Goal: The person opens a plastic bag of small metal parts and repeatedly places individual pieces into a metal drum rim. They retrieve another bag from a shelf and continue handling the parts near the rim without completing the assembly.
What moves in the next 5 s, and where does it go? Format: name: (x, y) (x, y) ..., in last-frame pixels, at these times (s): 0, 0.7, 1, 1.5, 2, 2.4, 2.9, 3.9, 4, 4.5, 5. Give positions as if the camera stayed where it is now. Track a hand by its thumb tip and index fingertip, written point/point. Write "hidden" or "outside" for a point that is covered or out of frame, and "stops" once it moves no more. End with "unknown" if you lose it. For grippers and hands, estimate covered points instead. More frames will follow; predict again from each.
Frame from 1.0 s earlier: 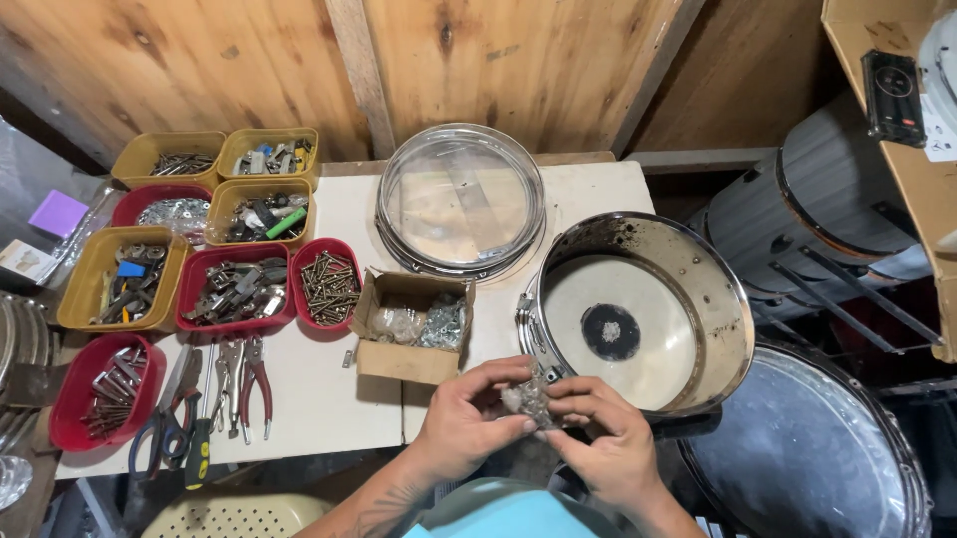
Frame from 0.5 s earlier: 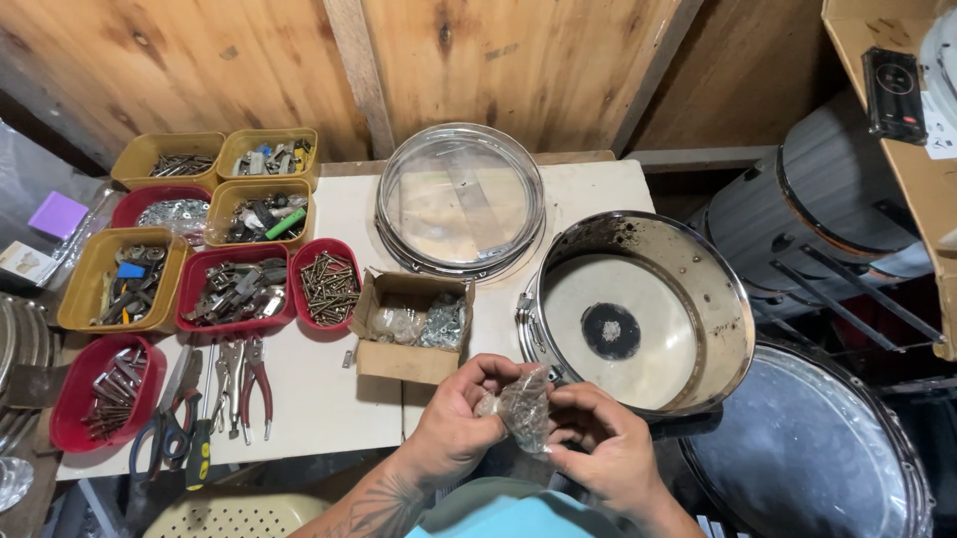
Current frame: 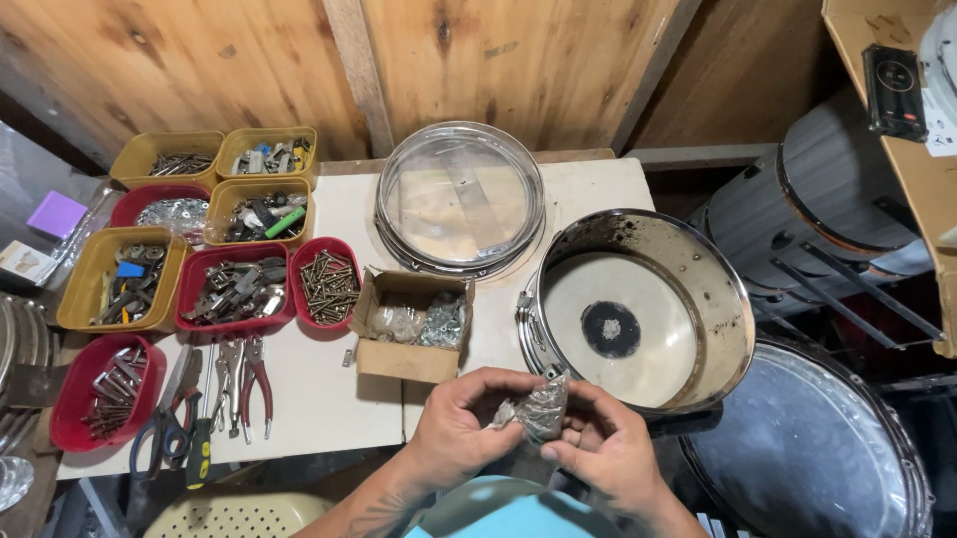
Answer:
small clear plastic bag of metal parts: (538, 407) (543, 399) (542, 402) (512, 395) (532, 412) (534, 413) (531, 421) (532, 413) stops
left hand: (527, 423)/(536, 385) (531, 419)/(528, 385) (530, 414)/(525, 375) (495, 388)/(498, 371) (506, 394)/(509, 384) (511, 404)/(507, 385) (520, 418)/(513, 394) (525, 414)/(511, 395) (518, 415)/(509, 395) (514, 416)/(503, 394) (519, 417)/(517, 395)
right hand: (546, 451)/(559, 386) (549, 441)/(558, 381) (555, 436)/(550, 380) (566, 408)/(557, 384) (527, 427)/(535, 384) (528, 423)/(528, 397) (532, 427)/(520, 403) (532, 425)/(533, 415) (527, 426)/(530, 420) (528, 431)/(530, 418) (531, 432)/(540, 425)

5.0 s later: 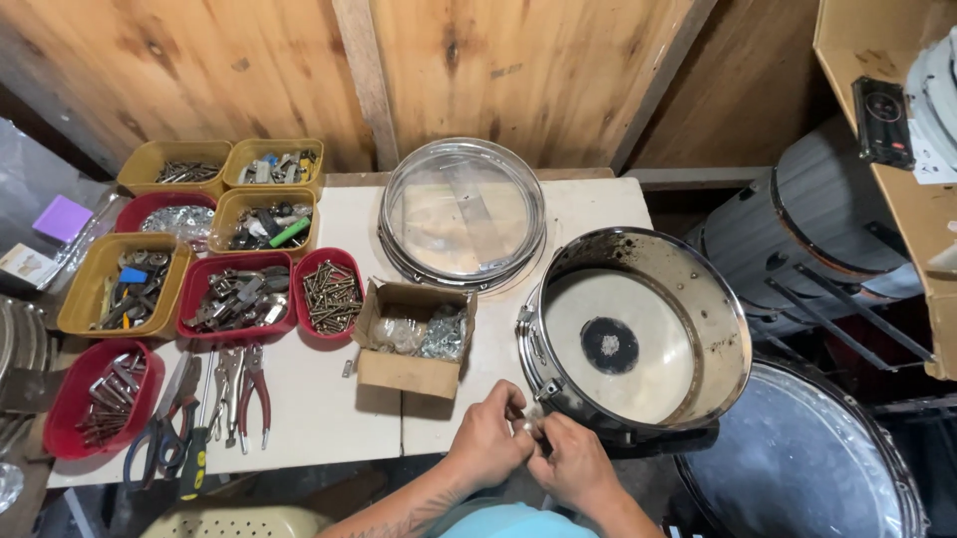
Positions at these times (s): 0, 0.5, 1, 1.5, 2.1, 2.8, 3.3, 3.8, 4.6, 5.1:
small clear plastic bag of metal parts: (532, 423) (536, 419) (530, 415) (532, 421) (529, 421) (551, 413) (557, 426) (546, 416) (506, 429) (503, 426)
left hand: (523, 431)/(521, 409) (527, 424)/(520, 401) (528, 421)/(525, 397) (517, 434)/(526, 407) (521, 419)/(517, 398) (538, 420)/(540, 410) (548, 420)/(544, 408) (545, 424)/(540, 421) (504, 435)/(499, 435) (493, 405)/(496, 409)
right hand: (534, 447)/(542, 440) (542, 428)/(542, 425) (535, 431)/(534, 429) (530, 435)/(536, 438) (530, 433)/(532, 431) (554, 433)/(550, 428) (563, 438)/(563, 430) (549, 426)/(551, 430) (510, 438)/(513, 445) (515, 424)/(518, 427)

